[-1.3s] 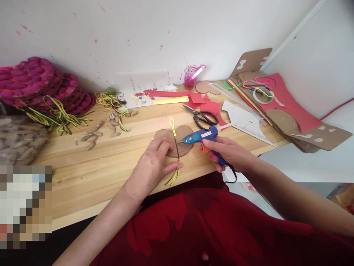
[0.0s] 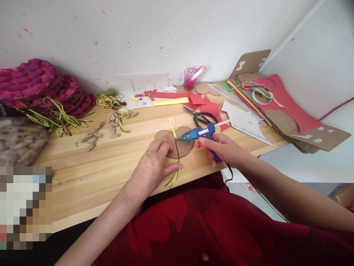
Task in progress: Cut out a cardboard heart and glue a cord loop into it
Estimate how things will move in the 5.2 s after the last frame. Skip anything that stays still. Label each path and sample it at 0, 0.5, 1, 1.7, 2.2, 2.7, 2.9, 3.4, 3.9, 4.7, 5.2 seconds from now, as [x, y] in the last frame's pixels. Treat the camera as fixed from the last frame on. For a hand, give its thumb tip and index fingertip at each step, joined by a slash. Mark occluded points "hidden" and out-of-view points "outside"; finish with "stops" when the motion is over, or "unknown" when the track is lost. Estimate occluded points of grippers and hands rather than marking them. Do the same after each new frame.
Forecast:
blue hot glue gun: [203, 133] [201, 135] [199, 137] [200, 136] [200, 136] [201, 136] [199, 134] [203, 132] [204, 134] [219, 133] [214, 145]
left hand: [180, 164]/[173, 153] [179, 164]/[173, 153] [179, 164]/[174, 153] [180, 164]/[173, 153] [180, 164]/[173, 152] [180, 165]/[172, 153] [180, 165]/[173, 152] [180, 165]/[173, 153] [180, 164]/[173, 153] [171, 164]/[176, 157] [171, 162]/[176, 158]
right hand: [198, 140]/[203, 147] [197, 143]/[207, 151] [194, 146]/[203, 149] [196, 145]/[203, 150] [196, 144]/[204, 150] [196, 144]/[207, 153] [196, 144]/[207, 151] [197, 141]/[206, 150] [199, 140]/[204, 148] [215, 137]/[215, 147] [211, 153]/[217, 163]

